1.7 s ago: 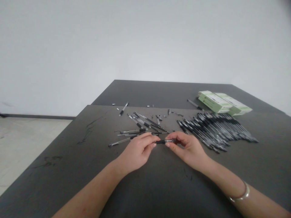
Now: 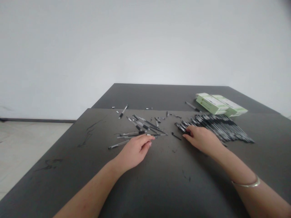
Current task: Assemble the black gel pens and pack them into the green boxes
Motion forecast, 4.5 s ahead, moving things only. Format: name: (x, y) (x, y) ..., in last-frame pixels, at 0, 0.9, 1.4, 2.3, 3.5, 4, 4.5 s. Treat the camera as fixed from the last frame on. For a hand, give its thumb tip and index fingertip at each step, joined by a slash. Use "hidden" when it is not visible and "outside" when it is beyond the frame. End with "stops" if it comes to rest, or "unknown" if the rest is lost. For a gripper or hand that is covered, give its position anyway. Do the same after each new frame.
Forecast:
clear pen cap with black clip: (174, 115) (172, 115) (164, 120) (154, 120) hidden hidden hidden
right hand: (185, 135)/(187, 133) (175, 117)/(175, 117) (168, 121)/(166, 123) (156, 121)/(156, 121) (147, 119)/(149, 121) (143, 126)/(145, 126) (145, 124)/(146, 126)

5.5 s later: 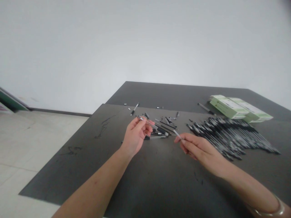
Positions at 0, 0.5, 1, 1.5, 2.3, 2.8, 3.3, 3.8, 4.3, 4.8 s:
clear pen barrel with black grip: (149, 125) (154, 126) (157, 128) (155, 128) (162, 132) (165, 131) (160, 125) (159, 125) (156, 121) (153, 117)
black ink refill: (179, 137) (177, 143) (179, 146) (173, 138) (172, 134) hidden hidden hidden hidden hidden
clear pen cap with black clip: hidden hidden hidden hidden hidden hidden hidden (188, 119) (174, 118) hidden
left hand: (148, 120)/(146, 121) (149, 120)/(148, 122) (154, 123)/(153, 125) (151, 124)/(151, 126) (157, 130)/(156, 130) (164, 137)/(166, 138) (160, 131)/(162, 131) (159, 130)/(161, 131) (157, 127)/(158, 128) (152, 124)/(154, 124)
right hand: (182, 141)/(176, 144) (179, 147)/(173, 151) (177, 149)/(173, 150) (181, 144)/(176, 140) (183, 137)/(184, 136) (199, 124)/(199, 122) (198, 122)/(193, 120) (190, 119)/(189, 120) (179, 117)/(174, 117) (166, 111)/(162, 110)

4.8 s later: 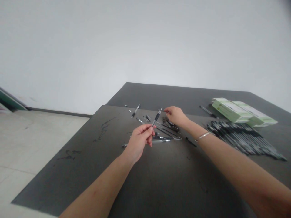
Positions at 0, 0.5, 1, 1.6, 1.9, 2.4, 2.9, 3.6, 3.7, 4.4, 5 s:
clear pen barrel with black grip: (155, 121) (155, 121) (163, 130) (170, 141) (171, 143) (171, 143) (172, 145) stops
small metal pen tip: (160, 110) (159, 110) (174, 119) (203, 138) (201, 140) (199, 141) (196, 145) (194, 146) (193, 146) (191, 147) (190, 148)
left hand: (155, 128)/(157, 128) (154, 128)/(156, 127) (162, 134)/(164, 137) (168, 143)/(170, 146) (169, 144)/(170, 148) (169, 145)/(171, 149) (169, 147)/(172, 151) (168, 147)/(171, 147) stops
right hand: (167, 114)/(164, 112) (156, 111)/(157, 107) (173, 118)/(172, 120) (193, 139)/(191, 134) (192, 141)/(189, 137) (192, 142)/(188, 139) (191, 146)/(185, 143) (190, 147)/(186, 141) (190, 147)/(186, 146) (186, 146)/(190, 156) (185, 146)/(191, 158)

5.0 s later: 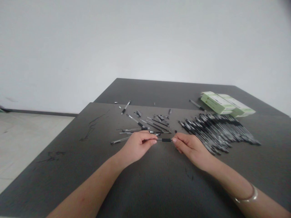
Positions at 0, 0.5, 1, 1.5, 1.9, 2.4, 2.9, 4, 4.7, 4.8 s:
clear pen barrel with black grip: (159, 140) (157, 135) (147, 122) (148, 122) (148, 122) (147, 122) (152, 125) (158, 135) stops
small metal pen tip: (174, 140) (171, 133) (158, 113) (159, 112) (158, 113) (158, 113) (164, 118) hidden hidden hidden
clear pen cap with black clip: hidden (161, 118) (158, 119) (159, 119) (162, 125) (162, 117) (170, 125) (176, 133) stops
left hand: (156, 141)/(160, 142) (154, 138)/(157, 138) (144, 125)/(147, 126) (145, 126)/(148, 126) (144, 125)/(147, 126) (144, 125)/(148, 127) (147, 129)/(150, 130) (154, 137)/(158, 137) (153, 139)/(158, 139) (154, 139)/(159, 140)
right hand: (172, 139)/(179, 150) (173, 132)/(174, 142) (157, 119)/(158, 120) (160, 118)/(160, 121) (162, 127)/(162, 127) (161, 117)/(161, 117) (170, 126)/(172, 125) (174, 136)/(173, 133) (171, 136)/(171, 135) (171, 135)/(171, 134)

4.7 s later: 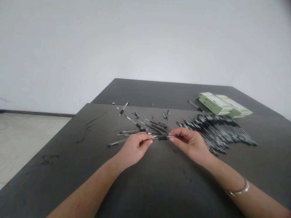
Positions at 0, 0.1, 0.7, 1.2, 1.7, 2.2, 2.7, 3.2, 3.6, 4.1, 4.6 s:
clear pen barrel with black grip: (158, 138) (159, 137) (190, 127) (191, 137) (190, 137) hidden hidden hidden hidden hidden hidden
clear pen barrel with black grip: (135, 122) (135, 122) (135, 122) (135, 122) (135, 122) (135, 122) (135, 122) (135, 122) (135, 122) (135, 123) (140, 124)
black ink refill: hidden hidden hidden hidden hidden hidden hidden (153, 123) (145, 121) (146, 123) (147, 125)
clear pen cap with black clip: (172, 137) (172, 135) (200, 114) (181, 125) (180, 127) hidden hidden hidden hidden hidden hidden
left hand: (152, 141)/(157, 141) (153, 141)/(157, 141) (152, 140)/(156, 142) (151, 140)/(155, 142) (151, 140)/(155, 141) (152, 142)/(157, 144) (155, 145)/(159, 148) (155, 147)/(160, 151) (155, 149)/(160, 152) (155, 149)/(160, 153) (152, 133)/(151, 133)
right hand: (170, 138)/(170, 137) (170, 137)/(169, 136) (192, 116)/(189, 123) (182, 133)/(183, 132) (184, 133)/(185, 133) (178, 131)/(179, 131) (154, 123)/(155, 123) (154, 122)/(154, 123) (142, 121)/(140, 119) (138, 124)/(140, 125) (151, 131)/(150, 134)

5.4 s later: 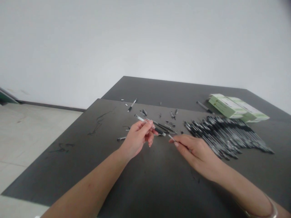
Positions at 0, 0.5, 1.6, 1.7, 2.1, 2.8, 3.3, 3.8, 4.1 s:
clear pen barrel with black grip: (151, 125) (152, 126) (157, 131) (157, 131) (154, 128) (151, 125) (146, 121) (148, 122) (153, 128)
black ink refill: (177, 144) (177, 147) (184, 158) (184, 157) (174, 140) (172, 135) (163, 127) (163, 128) (165, 138)
left hand: (154, 121)/(154, 128) (156, 123)/(156, 129) (163, 129)/(161, 136) (161, 128)/(160, 134) (157, 124)/(157, 131) (153, 122)/(155, 128) (146, 117)/(149, 122) (149, 119)/(151, 124) (156, 125)/(156, 132)
right hand: (177, 143)/(169, 145) (174, 146)/(171, 153) (173, 146)/(166, 141) (176, 143)/(169, 144) (181, 146)/(178, 142) (182, 118)/(179, 118) (172, 114)/(173, 115) (167, 107)/(163, 106) (161, 104)/(158, 104)

